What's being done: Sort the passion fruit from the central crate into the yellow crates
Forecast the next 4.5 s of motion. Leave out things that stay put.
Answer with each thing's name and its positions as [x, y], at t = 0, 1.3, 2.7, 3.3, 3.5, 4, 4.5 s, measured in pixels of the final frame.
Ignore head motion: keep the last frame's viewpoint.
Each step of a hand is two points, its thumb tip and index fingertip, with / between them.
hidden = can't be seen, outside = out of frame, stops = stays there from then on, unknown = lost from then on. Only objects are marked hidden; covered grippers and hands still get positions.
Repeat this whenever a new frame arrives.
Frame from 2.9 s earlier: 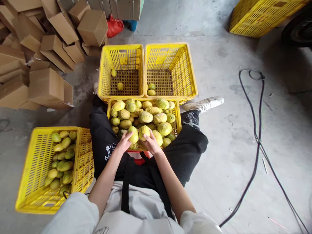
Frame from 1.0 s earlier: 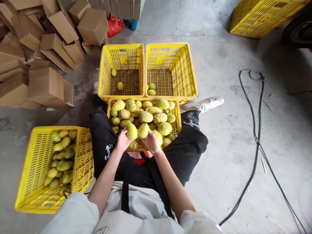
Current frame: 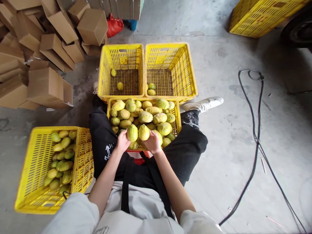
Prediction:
left hand: [128, 130]/[131, 128] [130, 130]/[132, 126] [130, 129]/[133, 128] [136, 134]/[135, 129] [133, 132]/[134, 128] [133, 132]/[134, 129] [135, 136]/[136, 131]
right hand: [150, 129]/[144, 127] [149, 132]/[148, 127] [149, 131]/[146, 128] [145, 135]/[148, 128] [145, 135]/[147, 128] [148, 133]/[146, 128] [149, 136]/[149, 129]

